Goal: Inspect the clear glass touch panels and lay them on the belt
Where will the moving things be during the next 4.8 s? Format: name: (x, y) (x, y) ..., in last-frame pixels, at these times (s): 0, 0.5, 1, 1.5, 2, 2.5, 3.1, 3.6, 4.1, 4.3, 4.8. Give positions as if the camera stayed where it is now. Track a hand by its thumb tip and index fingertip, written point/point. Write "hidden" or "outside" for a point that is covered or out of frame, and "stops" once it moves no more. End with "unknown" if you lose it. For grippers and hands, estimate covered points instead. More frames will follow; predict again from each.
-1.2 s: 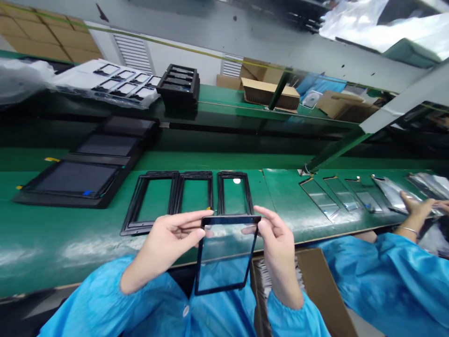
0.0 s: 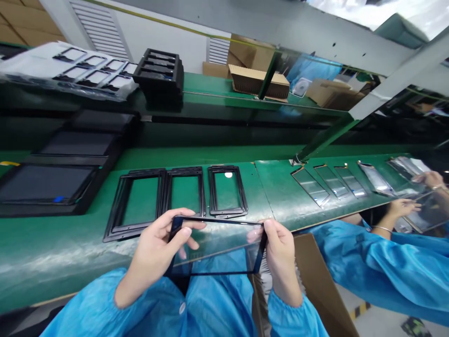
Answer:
black-bordered glass touch panel: (217, 246) (221, 246) (209, 256) (216, 260) (222, 254) (225, 244) (210, 202) (69, 148) (73, 143) stops
glass touch panel with ribbon cable: (310, 186) (310, 186) (310, 186) (310, 186) (310, 186) (310, 186) (310, 186) (310, 186) (310, 187) (296, 194) (282, 229)
black plastic bezel frame: (184, 194) (184, 194) (184, 194) (184, 194) (184, 194) (184, 194) (184, 194) (184, 194) (184, 194) (184, 194) (184, 203)
left hand: (191, 223)/(188, 214) (201, 225)/(206, 213) (222, 235)/(235, 225) (214, 225)/(218, 213) (212, 234)/(217, 215) (207, 225)/(210, 199) (173, 231)/(172, 197) (71, 153)/(87, 149) (128, 160)/(124, 154) (166, 176)/(170, 172) (171, 176)/(174, 167)
right hand: (265, 218)/(254, 230) (256, 229)/(252, 224) (240, 235)/(232, 220) (256, 220)/(242, 232) (267, 217)/(252, 213) (260, 228)/(257, 225) (251, 205)/(252, 200) (262, 209)/(261, 202) (297, 183)/(300, 182) (285, 200)/(290, 194) (290, 242)/(284, 233)

